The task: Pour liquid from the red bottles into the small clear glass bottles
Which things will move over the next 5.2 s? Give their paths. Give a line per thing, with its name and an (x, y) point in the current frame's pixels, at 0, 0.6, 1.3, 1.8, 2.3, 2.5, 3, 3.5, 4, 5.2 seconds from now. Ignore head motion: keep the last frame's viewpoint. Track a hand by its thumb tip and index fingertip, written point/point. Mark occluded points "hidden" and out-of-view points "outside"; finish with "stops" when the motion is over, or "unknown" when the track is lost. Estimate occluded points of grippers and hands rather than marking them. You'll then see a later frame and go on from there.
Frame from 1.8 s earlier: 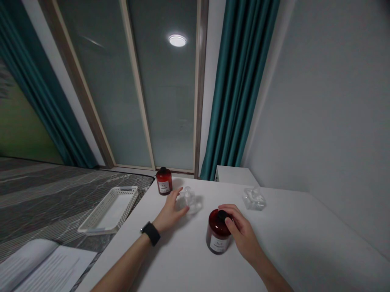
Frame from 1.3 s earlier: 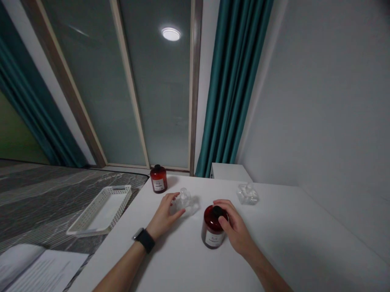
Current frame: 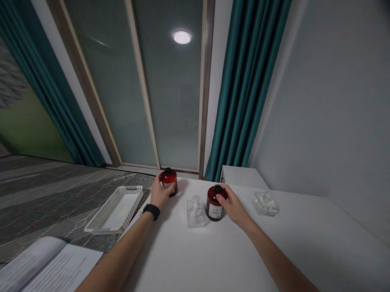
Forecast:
red bottle with white label: (215, 204) (206, 194) (170, 178) (170, 178) (169, 178) (167, 175) (165, 173) stops
red bottle with white label: (169, 182) (168, 205) (170, 216) stops
black bottle cap: (168, 170) (166, 190) (166, 201) stops
left hand: (174, 182)/(163, 172) (170, 207)/(164, 190) (155, 199)/(155, 191) (168, 194)/(163, 183) (165, 193)/(161, 187) (165, 193)/(161, 186) (164, 192)/(162, 185) (164, 192)/(162, 185) (164, 192)/(162, 186) (168, 190)/(169, 192)
right hand: (217, 194)/(216, 188) (207, 186)/(206, 181) (170, 174)/(172, 170) (175, 182)/(175, 173) (175, 190)/(174, 177) (173, 187)/(173, 174) (170, 186)/(170, 172) (170, 186)/(170, 172) (172, 186)/(173, 169) (198, 190)/(193, 192)

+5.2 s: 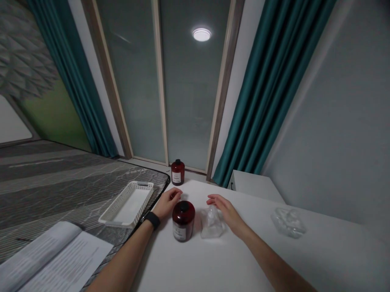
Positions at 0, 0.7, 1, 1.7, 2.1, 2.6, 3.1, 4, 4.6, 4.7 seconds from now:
red bottle with white label: (183, 221) (183, 221) (190, 219) (223, 209) stops
small clear glass bottle: (213, 223) (211, 223) (218, 225) (246, 236) (249, 242) (244, 243) (243, 247) (284, 260) (347, 260) (349, 252)
black bottle cap: (183, 206) (183, 206) (192, 205) (227, 195) stops
left hand: (182, 193)/(183, 195) (181, 218)/(182, 195) (193, 223)/(194, 200) (224, 208)/(217, 183) (228, 239)/(230, 224) (246, 244)/(243, 232) (241, 256)/(236, 230) (277, 280)/(276, 239) (324, 275)/(333, 256) (320, 274)/(332, 263)
right hand: (215, 197)/(208, 198) (214, 228)/(213, 210) (222, 231)/(220, 212) (253, 244)/(250, 225) (256, 248)/(252, 232) (262, 244)/(250, 232) (257, 254)/(248, 233) (294, 279)/(286, 243) (363, 275)/(352, 250) (364, 265)/(355, 243)

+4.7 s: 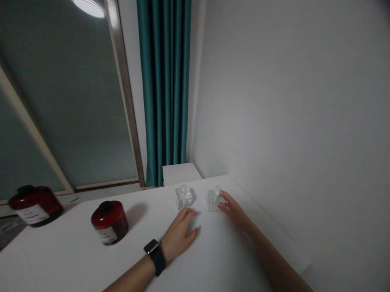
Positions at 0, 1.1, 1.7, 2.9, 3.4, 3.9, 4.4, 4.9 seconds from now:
small clear glass bottle: (184, 196) (184, 201) (171, 236) (132, 264) (134, 261) stops
clear spray pump top: hidden (184, 197) (170, 229) (127, 257) (127, 253) (128, 253) (127, 255) (129, 251)
left hand: (195, 229)/(200, 216) (185, 209)/(181, 196) (170, 252)/(163, 232) (127, 291)/(127, 252) stops
right hand: (219, 204)/(217, 192) (198, 212)/(193, 203) (168, 232)/(173, 227) (133, 257)/(140, 218) (136, 263)/(140, 224) (132, 262)/(140, 222) (130, 265)/(140, 221) (130, 258)/(139, 223)

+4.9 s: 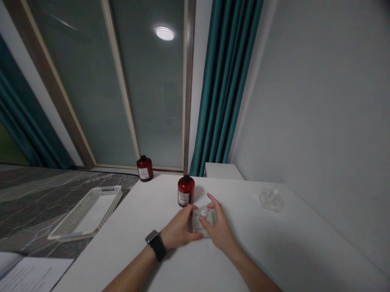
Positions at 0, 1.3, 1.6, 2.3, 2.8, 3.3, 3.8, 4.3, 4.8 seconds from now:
red bottle with white label: (186, 191) (186, 191) (186, 191) (186, 191) (186, 191) (186, 191) (186, 191) (186, 192) (184, 212)
small clear glass bottle: (203, 221) (203, 222) (203, 223) (203, 223) (202, 223) (203, 222) (203, 222) (210, 207) (212, 205)
clear spray pump top: (204, 212) (217, 203) (219, 202) (220, 202) (230, 198) stops
black bottle cap: (186, 178) (186, 178) (186, 178) (186, 178) (186, 178) (186, 178) (186, 178) (186, 178) (184, 197)
left hand: (201, 237)/(200, 212) (202, 239)/(199, 212) (202, 238)/(200, 213) (202, 238)/(200, 213) (202, 238)/(199, 212) (201, 238)/(200, 212) (182, 202)/(183, 194) (192, 187)/(181, 172) (187, 213)/(185, 190)
right hand: (203, 218)/(208, 196) (217, 207)/(218, 197) (220, 203)/(222, 195) (220, 203)/(223, 191) (230, 200)/(230, 196) (230, 200)/(229, 192) (208, 228)/(208, 200) (213, 208)/(217, 190) (215, 207)/(219, 191)

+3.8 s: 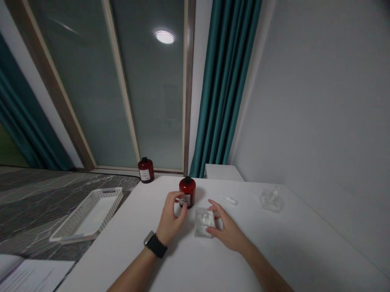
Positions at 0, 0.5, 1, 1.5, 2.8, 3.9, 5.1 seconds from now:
red bottle with white label: (187, 193) (187, 194) (185, 213) (186, 217) (189, 218) stops
small clear glass bottle: (205, 223) (212, 208) (213, 206) (211, 203) stops
black bottle cap: (188, 179) (187, 180) (185, 199) (186, 203) (190, 208) stops
left hand: (184, 204)/(184, 195) (193, 189)/(182, 173) (189, 214)/(187, 191) (190, 222)/(186, 198) (196, 229)/(188, 203) stops
right hand: (210, 229)/(209, 201) (214, 209)/(218, 192) (216, 208)/(220, 192) (202, 204)/(197, 198) (189, 212)/(192, 209) (211, 196)/(199, 200) (194, 214)/(191, 201)

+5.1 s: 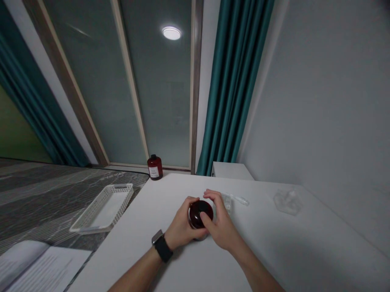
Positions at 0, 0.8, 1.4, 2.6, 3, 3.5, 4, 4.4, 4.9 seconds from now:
black bottle cap: (203, 208) (202, 206) (202, 205) (203, 207) (209, 202) (222, 201) (244, 200) (241, 206) (244, 210)
right hand: (204, 213)/(202, 199) (201, 214)/(198, 202) (201, 212)/(200, 197) (201, 213)/(203, 203) (206, 207)/(203, 199) (221, 205)/(218, 198) (243, 202)/(239, 193) (240, 208)/(235, 199) (244, 213)/(240, 206)

